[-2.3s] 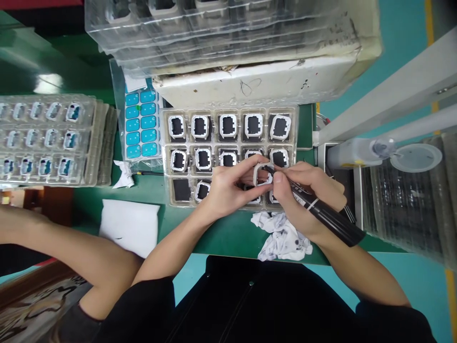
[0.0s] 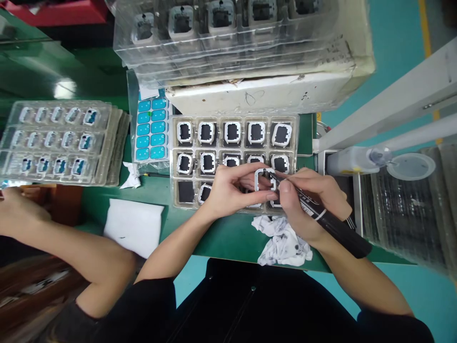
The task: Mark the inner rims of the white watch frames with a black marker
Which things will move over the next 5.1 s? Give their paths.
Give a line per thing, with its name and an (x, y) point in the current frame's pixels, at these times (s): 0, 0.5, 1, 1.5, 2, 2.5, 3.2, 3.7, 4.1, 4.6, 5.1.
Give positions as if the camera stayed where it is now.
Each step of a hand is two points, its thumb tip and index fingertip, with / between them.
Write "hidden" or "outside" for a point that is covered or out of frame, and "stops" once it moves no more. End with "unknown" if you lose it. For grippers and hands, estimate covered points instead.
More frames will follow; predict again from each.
white watch frame: (265, 180) (268, 179) (266, 180) (264, 178) (275, 186) (288, 208) (286, 208) (292, 204) (297, 206) (295, 204) (299, 208)
black marker: (321, 215) (328, 205) (341, 212) (277, 278) (365, 320) (389, 325) (426, 318) outside outside outside outside
stained white cloth: (283, 242) (283, 242) (283, 242) (283, 242) (309, 267) (321, 272) (337, 278) (353, 249) (353, 233) (353, 229) (355, 235)
left hand: (242, 204)/(236, 168) (244, 199)/(239, 165) (244, 202)/(237, 164) (243, 191)/(234, 155) (244, 194)/(240, 160) (245, 208)/(251, 175) (245, 208)/(247, 174) (246, 204)/(246, 170) (247, 207)/(250, 177) stops
right hand: (242, 182)/(249, 187) (251, 177)/(267, 167) (266, 181)/(266, 163) (227, 234)/(219, 235) (290, 243)/(302, 245) (283, 242)/(312, 243) (323, 235)/(349, 235) (369, 163)/(404, 143) (351, 144)/(395, 135) (344, 148)/(398, 131) (368, 158)/(401, 139)

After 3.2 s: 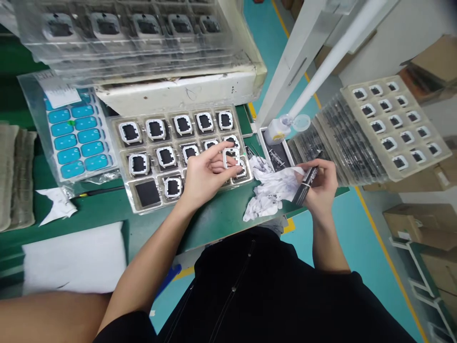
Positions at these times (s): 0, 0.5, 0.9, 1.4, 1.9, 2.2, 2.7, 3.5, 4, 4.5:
white watch frame: (231, 158) (234, 154) (236, 153) (233, 149) (235, 150) (233, 151) (241, 163) (235, 157) stops
black marker: (306, 185) (306, 120) (304, 110) (303, 108) (302, 110) (313, 133) (321, 171) (263, 161) (252, 156) (246, 156)
stained white cloth: (271, 191) (274, 172) (274, 166) (273, 164) (274, 165) (269, 168) (272, 178) (250, 176) (248, 181) (247, 183)
left hand: (206, 169)/(200, 145) (206, 165)/(198, 143) (207, 168)/(203, 146) (205, 166)/(202, 144) (205, 166)/(202, 144) (205, 166)/(201, 143) (215, 176)/(210, 150) (213, 173)/(207, 147) (205, 170)/(208, 151) (202, 169)/(207, 154)
right hand: (258, 171)/(269, 163) (264, 119)/(271, 102) (254, 112)/(270, 102) (252, 115)/(271, 100) (263, 117)/(271, 102) (266, 134)/(286, 126) (275, 162)/(293, 170) (221, 154)/(244, 150) (213, 154)/(228, 147) (208, 157)/(222, 145)

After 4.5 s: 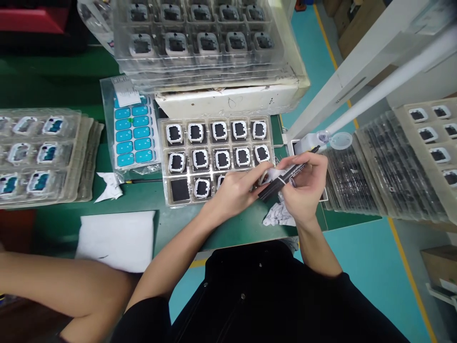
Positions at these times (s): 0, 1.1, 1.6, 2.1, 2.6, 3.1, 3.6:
white watch frame: (265, 177) (255, 156) (188, 141) (190, 149) (200, 154) hidden hidden
white watch frame: (202, 188) (202, 188) (202, 188) (202, 188) (202, 188) (202, 188) (237, 186)
black marker: (284, 178) (288, 195) (278, 187) (269, 180) (276, 187) (281, 189) (296, 191)
stained white cloth: (279, 206) (276, 183) stops
left hand: (230, 181)/(237, 167) (239, 181)/(233, 152) (184, 172)/(162, 152) (158, 175)/(140, 161) (162, 179)/(155, 171) (176, 175)/(170, 163) (180, 178)/(174, 169)
right hand: (240, 171)/(258, 163) (259, 199)/(266, 192) unknown

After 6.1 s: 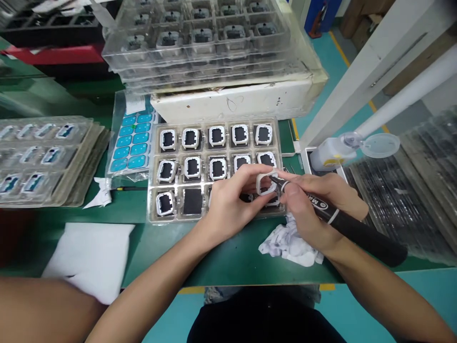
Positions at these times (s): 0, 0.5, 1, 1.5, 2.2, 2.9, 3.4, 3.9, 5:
white watch frame: (266, 184) (268, 186) (270, 188) (271, 190) (271, 191) (274, 191) (272, 191) stops
black marker: (336, 217) (338, 218) (341, 219) (334, 221) (334, 224) (344, 223) (341, 220) (342, 217) (335, 215)
left hand: (238, 192)/(238, 172) (238, 194)/(239, 173) (236, 194)/(238, 174) (241, 195)/(239, 177) (240, 195)/(238, 178) (242, 196)/(239, 177) (239, 195)/(239, 175) (246, 200)/(235, 171) (241, 196)/(239, 174)
right hand: (251, 182)/(244, 197) (247, 184)/(251, 193) (249, 181)/(251, 191) (249, 182)/(250, 197) (247, 184)/(247, 197) (250, 183)/(250, 192) (250, 181)/(251, 195) stops

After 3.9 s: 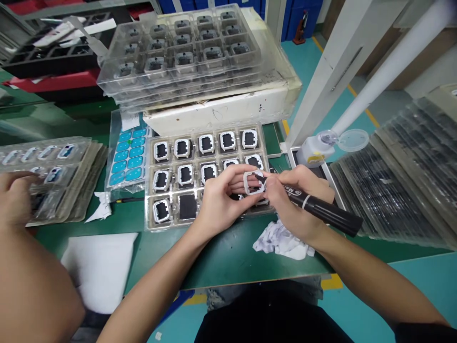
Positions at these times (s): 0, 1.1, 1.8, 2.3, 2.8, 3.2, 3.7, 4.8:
black marker: (308, 202) (302, 201) (305, 202) (304, 202) (302, 202) (307, 203) (314, 221) (315, 220)
left hand: (232, 196)/(220, 171) (228, 194)/(224, 173) (231, 195)/(222, 173) (228, 194)/(223, 174) stops
right hand: (231, 178)/(237, 189) (229, 176)/(235, 189) (231, 178)/(236, 189) (229, 178)/(235, 189) (229, 177)/(233, 190) (229, 182)/(235, 191) (231, 188)/(230, 202) unknown

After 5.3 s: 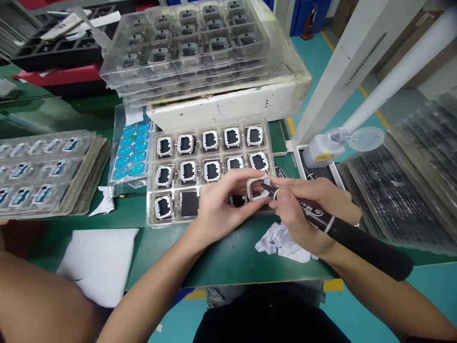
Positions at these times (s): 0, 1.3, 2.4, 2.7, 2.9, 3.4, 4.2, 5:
black marker: (331, 225) (320, 225) (324, 223) (337, 230) (340, 233) (329, 236) (325, 235) (325, 226)
right hand: (240, 187)/(236, 204) (231, 195)/(233, 202) (236, 189)/(238, 208) (241, 187)/(237, 203) (238, 190)/(234, 202) (240, 197)/(231, 201) (234, 197)/(231, 203) (237, 190)/(234, 204)

